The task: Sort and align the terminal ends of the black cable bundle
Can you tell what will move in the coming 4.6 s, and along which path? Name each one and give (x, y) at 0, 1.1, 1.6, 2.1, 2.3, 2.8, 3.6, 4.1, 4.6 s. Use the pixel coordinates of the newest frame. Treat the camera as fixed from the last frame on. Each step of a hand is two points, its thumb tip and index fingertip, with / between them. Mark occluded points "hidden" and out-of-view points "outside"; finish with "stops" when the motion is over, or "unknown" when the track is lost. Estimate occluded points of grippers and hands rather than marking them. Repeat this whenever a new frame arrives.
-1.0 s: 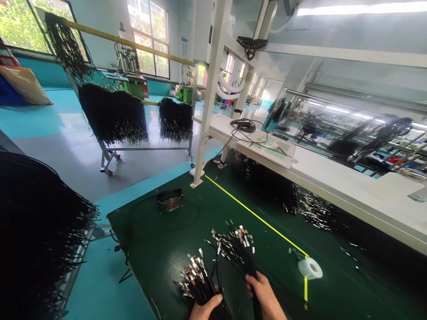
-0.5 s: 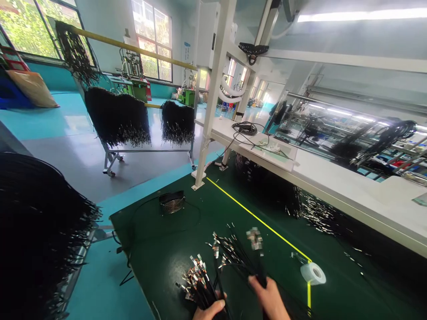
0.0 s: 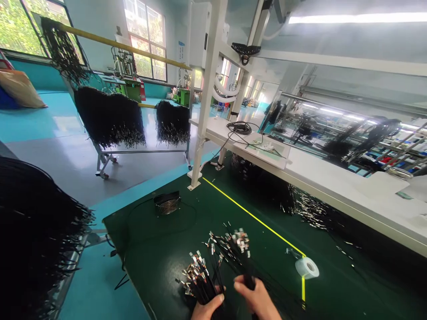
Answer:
bundle of black cables with metal terminals: (246, 265) (235, 268) (233, 269) (236, 270) (227, 272) (246, 266) (241, 268) (231, 270) (229, 271)
right hand: (240, 282)/(241, 283) (231, 298)/(230, 291) (228, 309)/(229, 306) (228, 303)/(229, 297) (224, 314)/(225, 305) (243, 286)/(241, 292) (235, 293)/(236, 296) (230, 305)/(232, 300) (226, 309)/(227, 303)

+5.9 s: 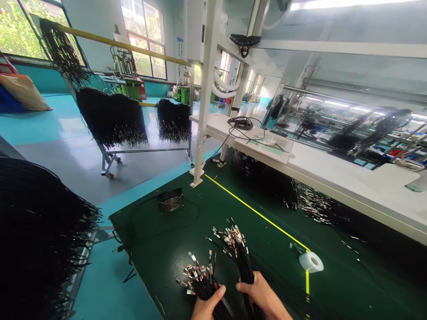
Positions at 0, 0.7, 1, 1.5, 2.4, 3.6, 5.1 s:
bundle of black cables with metal terminals: (244, 261) (236, 266) (237, 266) (236, 267) (238, 265) (250, 258) (238, 263)
left hand: (222, 288)/(222, 287) (226, 291)/(226, 289) (223, 293)/(224, 289) (229, 294)/(229, 291) (227, 285)/(226, 288) (224, 291)/(223, 286) (234, 288)/(233, 280)
right hand: (240, 287)/(242, 288) (232, 298)/(236, 298) (234, 297)/(239, 296) (234, 303)/(235, 299) (237, 296)/(234, 293) (243, 287)/(245, 287) (231, 293)/(236, 290)

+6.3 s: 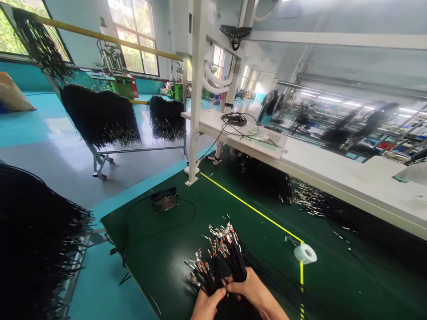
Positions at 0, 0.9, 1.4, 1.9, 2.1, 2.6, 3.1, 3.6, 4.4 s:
bundle of black cables with metal terminals: (206, 278) (204, 281) (205, 280) (201, 287) (203, 280) (204, 281) (203, 284) (204, 281) (203, 280)
bundle of black cables with metal terminals: (236, 260) (244, 253) (231, 262) (249, 252) (235, 261) (231, 263) (239, 256) (230, 265) (239, 257)
left hand: (227, 288)/(230, 279) (220, 289)/(221, 282) (226, 290)/(224, 280) (218, 292)/(217, 288) (225, 292)/(224, 280) (227, 294)/(228, 282) (223, 293)/(221, 290) (227, 287)/(227, 285) (222, 285)/(223, 287)
right hand: (228, 289)/(231, 288) (239, 275)/(239, 275) (228, 298)/(226, 287) (243, 273)/(246, 269) (230, 293)/(234, 288) (225, 296)/(231, 288) (232, 279)/(236, 279) (228, 302)/(228, 293) (235, 289)/(238, 287)

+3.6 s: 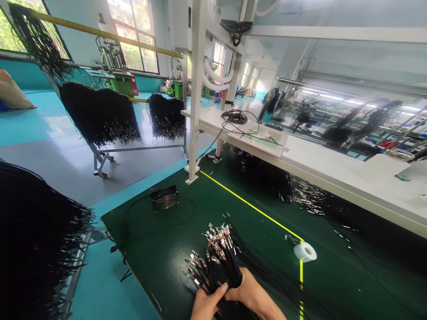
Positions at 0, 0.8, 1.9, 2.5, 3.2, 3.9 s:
bundle of black cables with metal terminals: (204, 278) (203, 277) (201, 280) (205, 278) (201, 284) (201, 287)
bundle of black cables with metal terminals: (230, 262) (239, 255) (239, 255) (231, 260) (232, 261) (235, 257)
left hand: (226, 284)/(226, 282) (221, 282)/(222, 284) (217, 282)/(219, 276) (224, 279)/(227, 275) (223, 284)/(222, 279) (222, 284)/(223, 280)
right hand: (228, 299)/(228, 290) (235, 286)/(238, 284) (238, 286)/(234, 281) (227, 296)/(226, 290) (227, 292)/(227, 287) (230, 287)/(230, 281)

